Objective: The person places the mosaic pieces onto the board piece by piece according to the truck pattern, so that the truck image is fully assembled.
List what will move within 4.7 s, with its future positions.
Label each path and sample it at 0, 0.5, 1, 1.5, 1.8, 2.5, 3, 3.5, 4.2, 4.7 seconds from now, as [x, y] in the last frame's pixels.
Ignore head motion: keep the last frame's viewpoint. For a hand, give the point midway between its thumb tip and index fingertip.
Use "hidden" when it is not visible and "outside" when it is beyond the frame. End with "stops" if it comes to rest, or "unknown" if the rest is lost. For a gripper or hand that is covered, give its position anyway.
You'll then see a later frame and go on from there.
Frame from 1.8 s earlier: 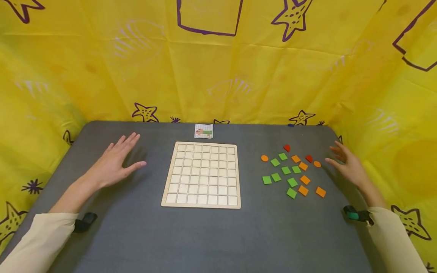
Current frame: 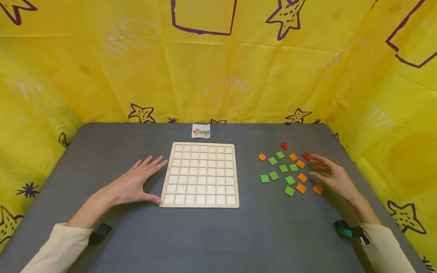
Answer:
green square tile: [290, 191] [290, 191] [290, 191] [290, 191] [290, 191] [290, 190] [288, 187] [277, 178] [264, 175] [255, 173]
left hand: [161, 182] [165, 189] [166, 190] [168, 190] unknown
right hand: [309, 166] [300, 175] [291, 185] [287, 192] [287, 193] [288, 192] [285, 188] [275, 179] [262, 175] [252, 174]

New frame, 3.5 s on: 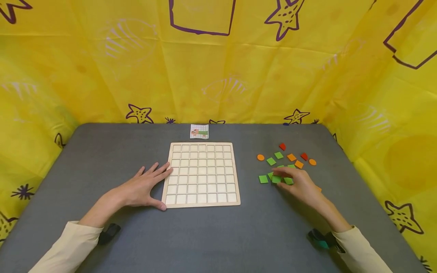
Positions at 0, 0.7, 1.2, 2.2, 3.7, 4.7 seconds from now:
green square tile: [276, 179] [263, 175] [254, 174] [237, 172] [229, 170] [229, 171]
right hand: [273, 179] [260, 175] [251, 175] [234, 174] [226, 173] [245, 172]

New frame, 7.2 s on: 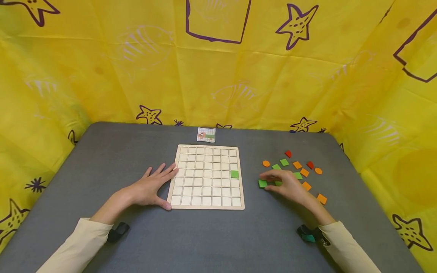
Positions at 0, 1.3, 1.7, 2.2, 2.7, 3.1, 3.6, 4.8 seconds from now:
green square tile: [263, 184] [245, 177] [241, 178] [236, 182] stops
right hand: [261, 184] [242, 179] [238, 180] [233, 184] [233, 185] [233, 185] [233, 185] [258, 183]

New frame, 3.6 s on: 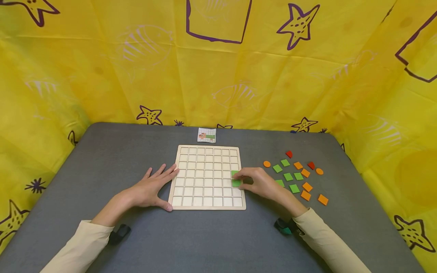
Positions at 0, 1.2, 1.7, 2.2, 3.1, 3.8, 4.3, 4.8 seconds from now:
green square tile: [280, 183] [280, 183] [280, 183] [280, 183] [277, 181] [270, 179] [259, 177] [250, 176]
right hand: [234, 185] [259, 184] [271, 184] [277, 184] [274, 182] [266, 179] [256, 177] [246, 177]

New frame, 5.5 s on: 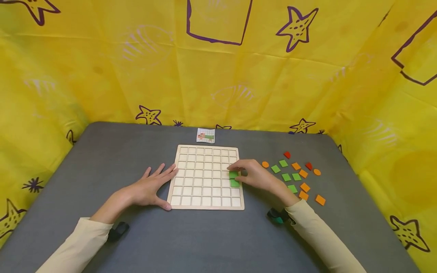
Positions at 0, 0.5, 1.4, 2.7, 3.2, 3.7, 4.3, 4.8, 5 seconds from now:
right hand: [229, 176] [223, 175] [221, 176] [230, 173] [239, 174] [249, 175] [267, 177] [278, 182] [282, 184]

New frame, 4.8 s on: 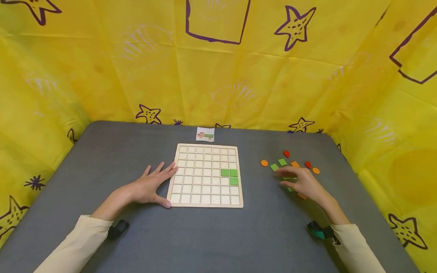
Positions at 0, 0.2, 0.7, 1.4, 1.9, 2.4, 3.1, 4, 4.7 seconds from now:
green square tile: [290, 189] [290, 189] [290, 189] [291, 187] [289, 188] [288, 186] [280, 182] [269, 181] [261, 180]
right hand: [277, 180] [281, 182] [285, 187] [286, 188] [286, 189] [285, 186] [277, 182] [265, 182] [258, 181]

